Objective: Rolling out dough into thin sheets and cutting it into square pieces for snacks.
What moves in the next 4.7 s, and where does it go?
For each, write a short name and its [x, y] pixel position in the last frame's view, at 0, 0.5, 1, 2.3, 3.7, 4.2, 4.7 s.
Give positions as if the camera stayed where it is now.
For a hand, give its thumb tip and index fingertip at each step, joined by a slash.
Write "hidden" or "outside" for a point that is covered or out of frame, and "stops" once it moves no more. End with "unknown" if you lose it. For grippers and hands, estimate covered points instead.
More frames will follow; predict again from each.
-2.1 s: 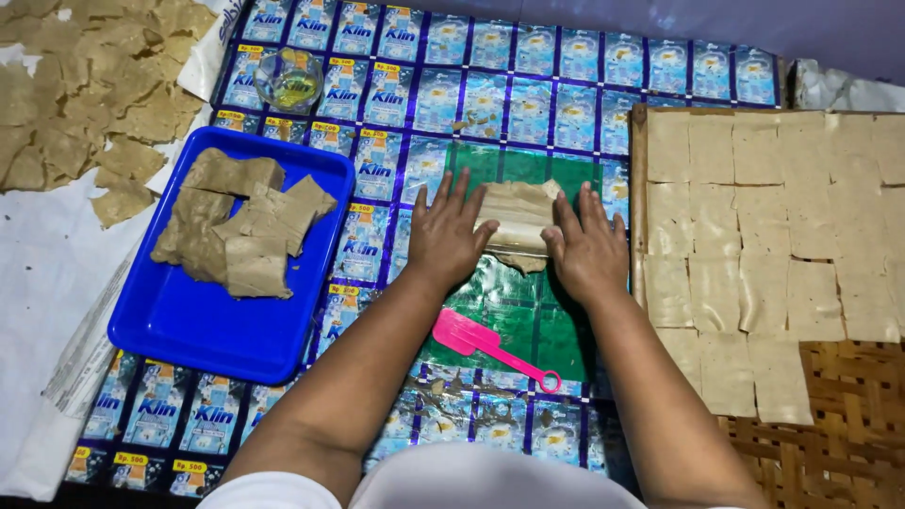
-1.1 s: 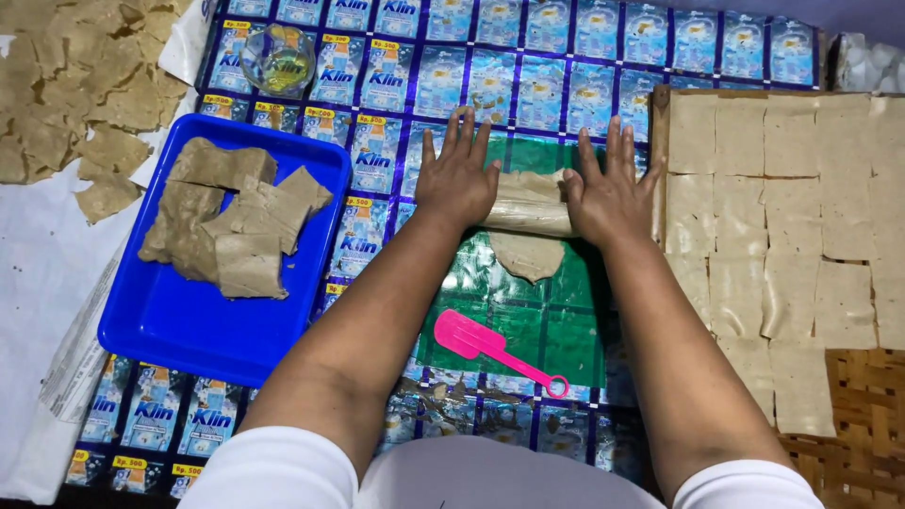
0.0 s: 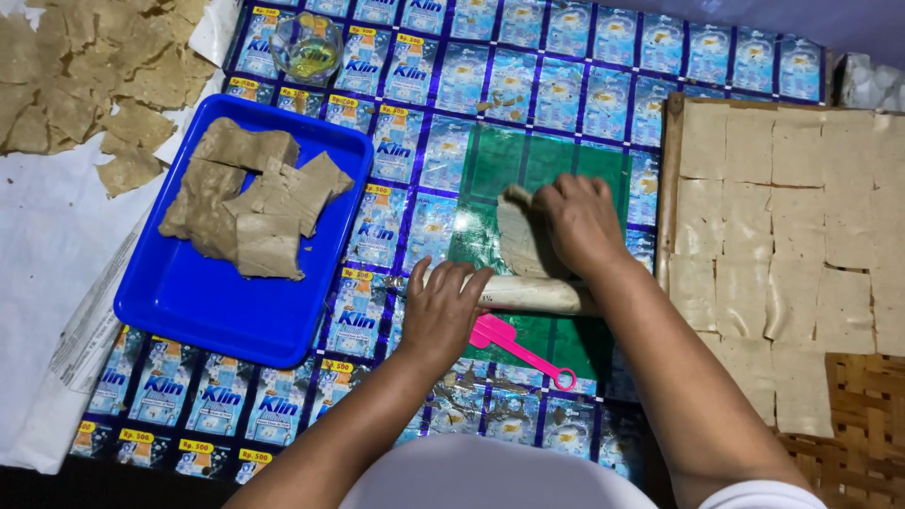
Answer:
pale pipe rolling pin: [509, 293] [544, 215] [537, 244] [530, 268] [526, 282] [537, 254] [527, 289]
beige dough sheet: [530, 233] [541, 250] [538, 254] [541, 241] [536, 249] [540, 245] [536, 259]
left hand: [482, 309]/[488, 269] [511, 234]/[517, 187] [503, 223]/[500, 185] [489, 246]/[485, 203] [481, 282]/[480, 238] [497, 236]/[487, 200] [485, 300]/[474, 250]
right hand: [547, 214]/[539, 203] [600, 195]/[607, 204] [591, 234]/[613, 196] [578, 264]/[613, 227] [565, 295]/[602, 254] [568, 255]/[613, 213] [551, 317]/[602, 272]

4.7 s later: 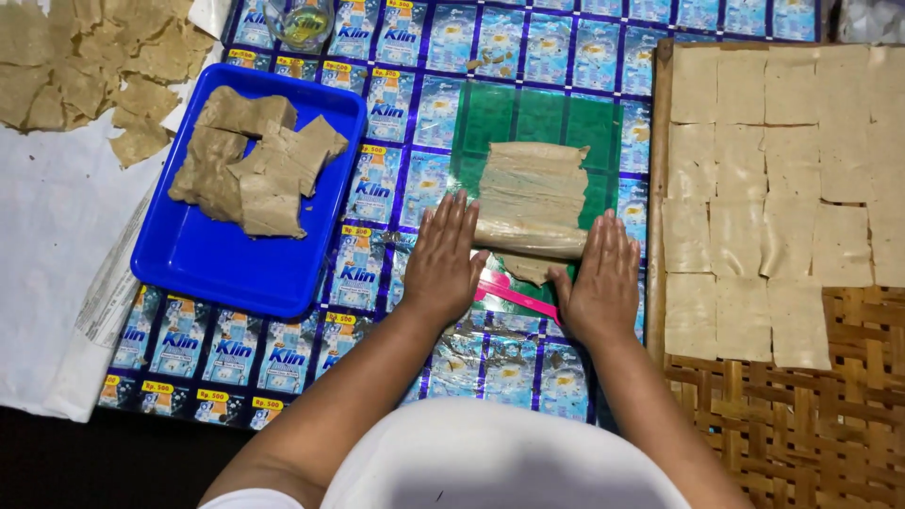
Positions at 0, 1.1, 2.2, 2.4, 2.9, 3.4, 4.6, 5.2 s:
pale pipe rolling pin: [526, 239] [534, 186] [523, 253] [528, 232] [517, 253] [443, 145] [424, 144] [419, 145]
pink plastic spatula: [511, 294] [511, 294] [511, 294] [511, 294] [511, 294] [491, 294] [642, 169] [543, 154]
left hand: [484, 252]/[471, 202] [490, 151]/[482, 112] [482, 235]/[475, 193] [487, 201]/[481, 163] [483, 266]/[478, 225] [430, 209]/[398, 194] [419, 209]/[394, 185] [415, 211]/[390, 186]
right hand: [551, 267]/[600, 218] [574, 164]/[599, 123] [565, 249]/[597, 205] [568, 214]/[602, 174] [572, 255]/[606, 213] [517, 320]/[504, 298] [631, 174]/[630, 177] [531, 167]/[540, 163]

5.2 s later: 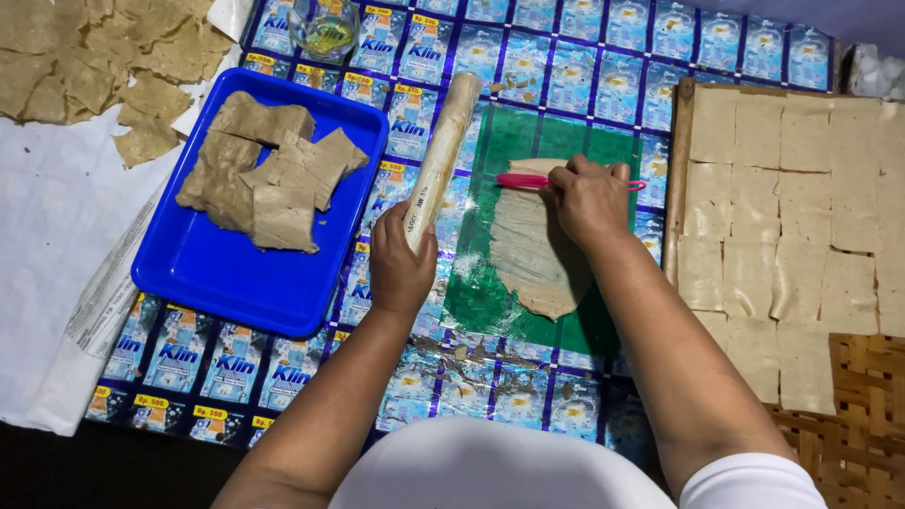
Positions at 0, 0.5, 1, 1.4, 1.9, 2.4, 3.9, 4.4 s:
pink plastic spatula: [563, 182] [673, 278] [640, 284] [560, 272] [621, 333] [557, 331] [587, 262] [535, 308]
left hand: [430, 229]/[406, 203] [430, 227]/[406, 201] [427, 227]/[403, 201] [425, 229]/[402, 203] [446, 239]/[416, 203] [518, 292]/[523, 257] [494, 290]/[504, 278] [490, 300]/[510, 276]
right hand: [546, 192]/[555, 189] [659, 281]/[661, 275] [625, 284]/[625, 284] [539, 277]/[548, 273] [616, 330]/[619, 344] [552, 348]/[564, 343] [584, 251]/[597, 250] [531, 306]/[546, 301]

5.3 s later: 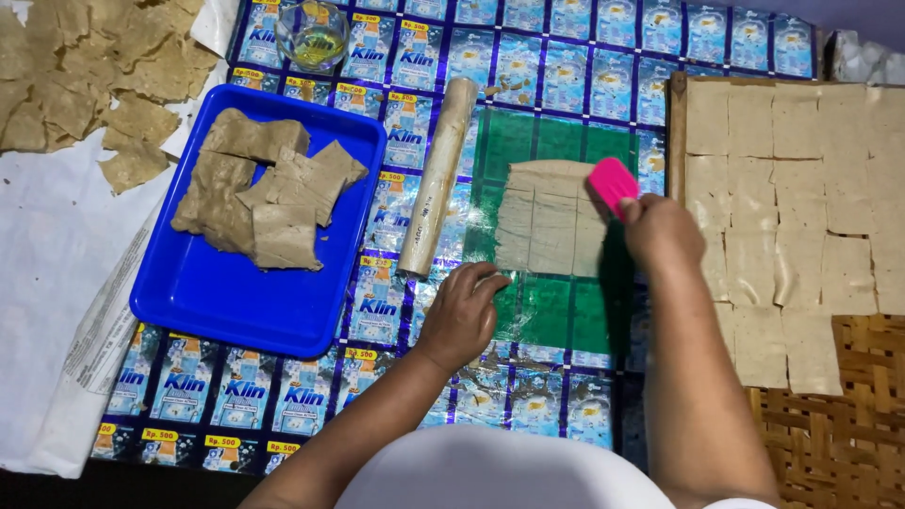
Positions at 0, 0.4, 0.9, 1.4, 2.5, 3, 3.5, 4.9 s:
pink plastic spatula: [631, 209] [634, 194] [637, 192] [599, 312] [593, 255] [607, 288] [604, 281] [604, 281]
beige dough sheet: [552, 218] [554, 218] [544, 198] stops
square dough piece: hidden hidden [555, 234] [555, 234] [564, 238] [532, 266] [658, 332] [898, 367]
left hand: [488, 304]/[504, 280] [491, 302]/[507, 278] [495, 298]/[504, 275] [520, 320]/[510, 273] [509, 227]/[527, 235] [490, 231]/[527, 240] [639, 266]/[672, 309] [904, 319]/outside
right hand: [626, 201]/[634, 211] [609, 179]/[622, 190] [625, 177]/[636, 189] [586, 302]/[593, 307] [594, 260]/[604, 256] [621, 317]/[629, 301] [745, 343]/[689, 321] outside

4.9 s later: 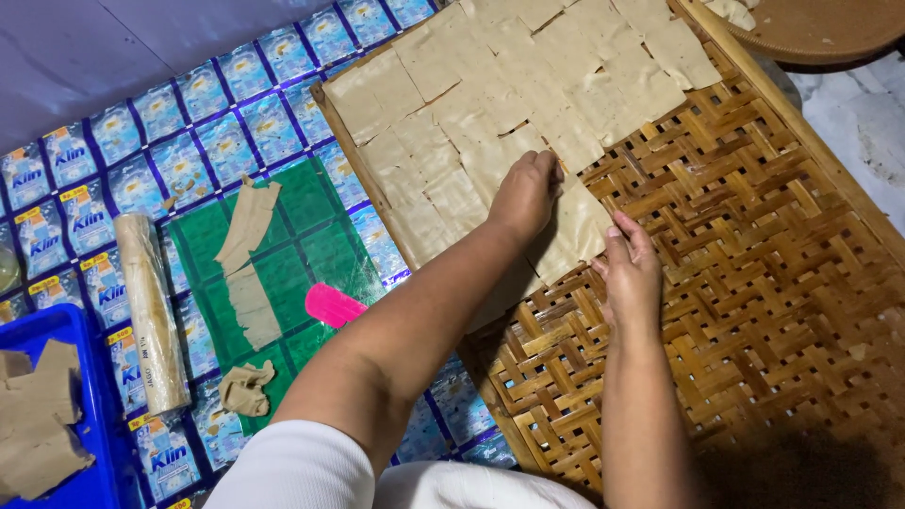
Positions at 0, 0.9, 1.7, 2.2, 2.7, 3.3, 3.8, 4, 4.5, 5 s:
pale pipe rolling pin: [151, 312] [151, 312] [151, 312] [151, 312] [151, 312] [151, 312] [151, 312] [140, 317] [251, 247] [275, 254]
pink plastic spatula: [346, 311] [358, 313] [286, 331] [299, 236] [239, 217] [271, 266] [242, 300] [227, 387] [147, 410] [147, 410]
beige dough sheet: [246, 262] [246, 262] [233, 270] [219, 253] [237, 250] [212, 270] [190, 275] [190, 275] [213, 279] [232, 269]
square dough piece: [568, 229] [544, 249] stops
left hand: [552, 184]/[554, 181] [304, 394]/[297, 368] [226, 423]/[183, 399] [219, 308]/[202, 284] [199, 267]/[163, 241] [192, 290]/[168, 264] [188, 301]/[143, 260] [130, 339]/[36, 323] [168, 295]/[154, 244] [179, 251]/[152, 220]
right hand: [614, 232]/[613, 214] [379, 349]/[384, 336] [279, 351]/[266, 334] [304, 250]/[313, 252] [247, 217]/[256, 209] [300, 284]/[294, 264] [309, 325]/[276, 294] [281, 398]/[256, 377] [217, 225]/[244, 220] [255, 218]/[244, 182]

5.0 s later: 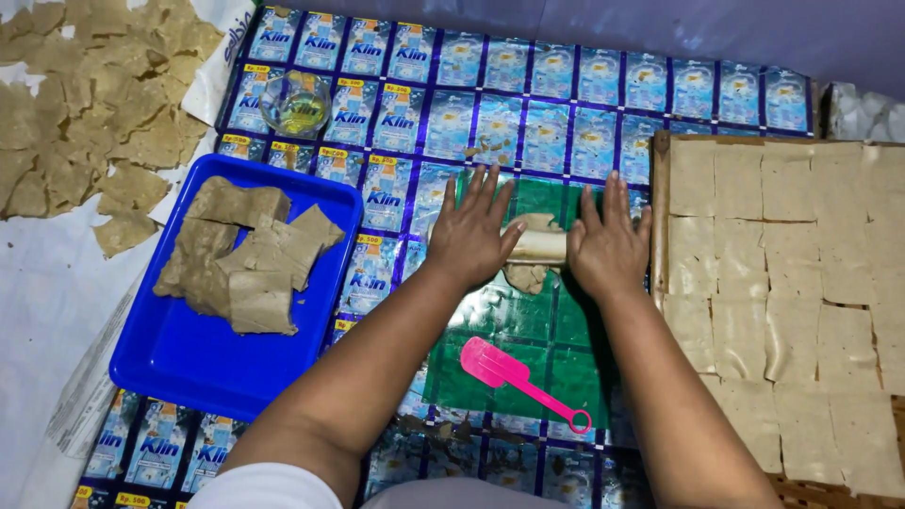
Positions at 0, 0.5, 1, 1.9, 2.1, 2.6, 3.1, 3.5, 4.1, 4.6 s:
pale pipe rolling pin: [532, 246] [529, 244] [504, 299] [530, 264] [520, 275] [520, 264] [526, 254] [587, 215] [569, 256] [535, 250]
beige dough sheet: [530, 253] [531, 250] [519, 246] [518, 284] [522, 284] [527, 268] [528, 267] [528, 265] [518, 264] [530, 255]
left hand: [524, 221]/[509, 178] [510, 219]/[500, 176] [502, 323]/[494, 278] [513, 246]/[503, 202] [504, 273]/[502, 226] [502, 256]/[487, 213] [504, 235]/[492, 197] [522, 330]/[537, 293] [455, 228]/[443, 192] [486, 209]/[483, 181]
right hand: [579, 224]/[587, 187] [572, 222]/[585, 182] [525, 225]/[532, 204] [586, 239]/[597, 206] [585, 268]/[598, 233] [581, 254]/[587, 218] [571, 231]/[577, 194] [592, 285]/[625, 261] [607, 304]/[634, 267] [584, 226]/[594, 203]

